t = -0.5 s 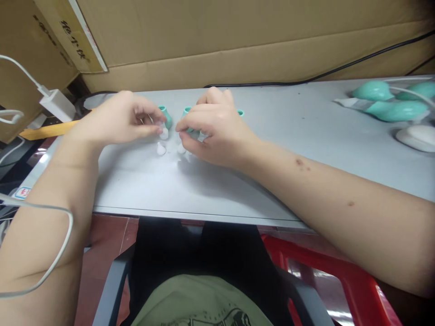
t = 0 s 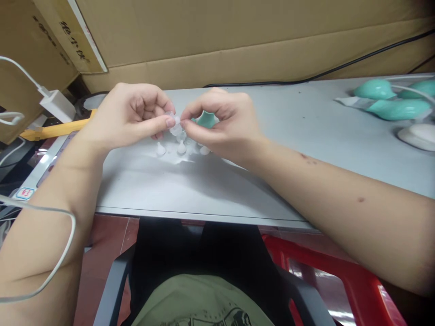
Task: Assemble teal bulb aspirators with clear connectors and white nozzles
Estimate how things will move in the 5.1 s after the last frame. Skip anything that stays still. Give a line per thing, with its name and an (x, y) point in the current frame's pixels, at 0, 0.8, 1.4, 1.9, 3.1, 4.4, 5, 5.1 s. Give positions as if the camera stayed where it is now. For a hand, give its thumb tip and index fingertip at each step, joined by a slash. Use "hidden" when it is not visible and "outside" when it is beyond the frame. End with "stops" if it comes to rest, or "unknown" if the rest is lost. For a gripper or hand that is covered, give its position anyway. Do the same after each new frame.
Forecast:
clear plastic connector: (175, 126) (174, 121) (175, 122) (172, 123) (154, 136) (158, 134) stops
left hand: (193, 126)/(172, 121) (207, 107)/(177, 114) (187, 106)/(180, 118) (200, 110)/(180, 117) (154, 137)/(154, 135) (166, 89)/(147, 92) (162, 95)/(151, 96) (163, 94)/(150, 96)
right hand: (184, 120)/(186, 130) (175, 108)/(186, 124) (179, 114)/(190, 119) (159, 120)/(187, 122) (172, 123)/(174, 138) (237, 111)/(238, 119) (237, 112)/(234, 122) (239, 104)/(241, 115)

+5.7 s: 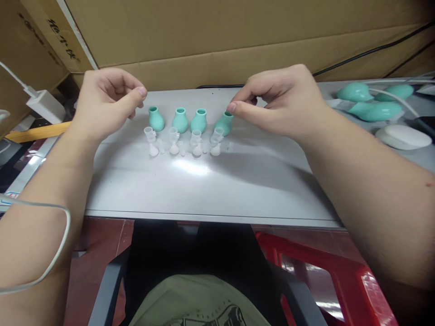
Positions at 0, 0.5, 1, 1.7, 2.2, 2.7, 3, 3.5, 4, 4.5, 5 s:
white cone nozzle: (215, 149) (215, 149) (216, 148) (196, 134) (186, 120) (190, 123) (196, 123) (195, 119) (197, 117) (196, 120) (197, 125)
left hand: (159, 89)/(140, 96) (163, 86)/(144, 99) (184, 120)/(170, 108) (215, 144)/(202, 131) (200, 127)/(184, 117) (203, 136)/(186, 122) (213, 135)/(194, 124) (208, 131)/(189, 120) (211, 129)/(191, 120) (208, 133)/(189, 122) (207, 136)/(191, 125)
right hand: (230, 106)/(236, 116) (222, 137)/(218, 141) (221, 145)/(221, 147) (191, 120)/(198, 131) (232, 151)/(228, 150) (205, 138)/(220, 130) (194, 123)/(202, 116) (199, 123)/(206, 127) (203, 120)/(203, 124) (191, 124)/(207, 119) (191, 130)/(201, 122)

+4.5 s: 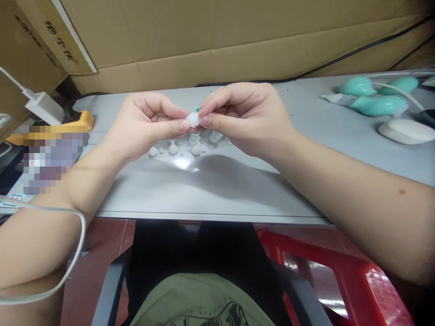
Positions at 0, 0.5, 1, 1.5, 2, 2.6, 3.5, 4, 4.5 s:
clear plastic connector: (215, 137) (215, 137) (215, 137) (215, 137) (215, 137) (218, 137) (208, 121) (185, 115) (181, 108)
white cone nozzle: (193, 119) (193, 123) (194, 127) (197, 118) (219, 127) (222, 153) stops
left hand: (203, 131)/(186, 121) (203, 135)/(188, 123) (213, 137)/(190, 127) (220, 127)/(192, 115) (206, 120)/(179, 115) (200, 122)/(175, 117) (214, 130)/(201, 116) (192, 121)/(185, 121) (190, 117)/(182, 114)
right hand: (187, 123)/(203, 118) (187, 129)/(198, 120) (184, 131)/(199, 122) (185, 125)/(199, 106) (207, 139)/(210, 126) (219, 140)/(222, 144) (188, 121)/(209, 118) (232, 134)/(227, 139) (238, 139)/(234, 148)

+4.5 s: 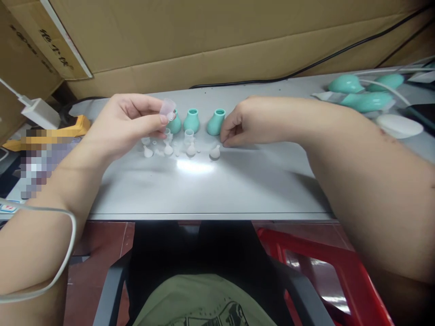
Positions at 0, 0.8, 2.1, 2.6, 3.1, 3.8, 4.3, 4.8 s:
clear plastic connector: (168, 110) (175, 117) (175, 120) (176, 121) (176, 120) (184, 126) (183, 131) (181, 132)
small translucent valve cap: (224, 142) (191, 117) (180, 124) (180, 125) (180, 125) (183, 129) hidden hidden
left hand: (179, 119)/(172, 116) (189, 127)/(185, 111) (199, 135)/(188, 114) (199, 136)/(187, 117) (202, 136)/(187, 115) (195, 132)/(191, 129) (190, 135)/(187, 133) (184, 137)/(190, 135)
right hand: (230, 139)/(226, 147) (177, 125)/(196, 116) (170, 129)/(188, 121) (175, 134)/(189, 126) (167, 128)/(191, 124) (188, 127)/(178, 130) (177, 131)/(174, 134) (179, 140)/(169, 130)

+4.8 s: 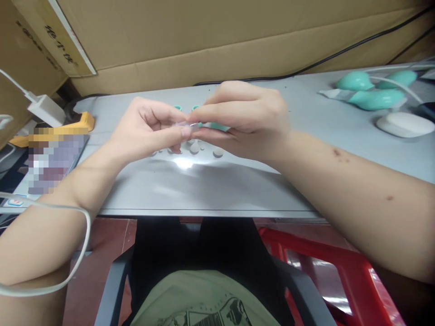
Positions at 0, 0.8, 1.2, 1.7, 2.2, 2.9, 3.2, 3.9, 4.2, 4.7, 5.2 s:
teal rubber bulb: (218, 126) (218, 126) (224, 117) (175, 121) (151, 100) (161, 115) (165, 118) stops
clear plastic connector: (192, 127) (213, 118) (220, 102) (187, 115) (200, 121) (198, 113) stops
small translucent valve cap: hidden (214, 114) (224, 95) (195, 108) (202, 116) (201, 109) (201, 107) (199, 110) stops
left hand: (192, 133)/(197, 131) (178, 110)/(173, 102) (186, 120)/(179, 106) (204, 139)/(193, 133) (168, 98)/(159, 103) (193, 128)/(181, 116) (192, 128)/(186, 120) (191, 127)/(183, 117) (187, 124)/(182, 115) (190, 125)/(181, 113) (192, 128)/(185, 113)
right hand: (189, 135)/(177, 126) (217, 123)/(209, 113) (215, 109)/(216, 97) (180, 127)/(187, 114) (195, 136)/(196, 118) (194, 128)/(197, 115) (188, 129)/(197, 111) (188, 131)/(197, 112) (187, 126)/(195, 111) (185, 133)/(198, 113) (187, 133)/(196, 119)

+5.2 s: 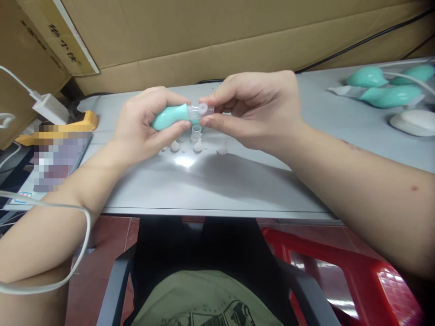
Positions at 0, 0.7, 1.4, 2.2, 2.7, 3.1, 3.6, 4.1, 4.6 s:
teal rubber bulb: (170, 117) (172, 120) (172, 121) (128, 86) (168, 123) (163, 118) stops
clear plastic connector: (200, 110) (200, 114) (198, 117) (153, 73) (197, 120) (190, 113) stops
white cone nozzle: (222, 148) (222, 148) (222, 148) (222, 146) (222, 130) (212, 119) (212, 112) stops
small translucent valve cap: (203, 108) (202, 112) (200, 116) (149, 67) hidden hidden hidden hidden hidden
left hand: (196, 126)/(189, 111) (190, 130)/(186, 116) (194, 132)/(190, 117) (150, 89)/(146, 69) (198, 130)/(194, 120) (196, 126)/(182, 112) (205, 131)/(186, 117) (197, 124)/(190, 116) (197, 125)/(191, 117)
right hand: (191, 132)/(200, 117) (194, 134)/(197, 118) (189, 138)/(197, 121) (223, 149)/(222, 146) (209, 140)/(213, 136) (196, 137)/(207, 116) (191, 130)/(203, 111) (198, 122)/(199, 118) (196, 118)/(198, 115)

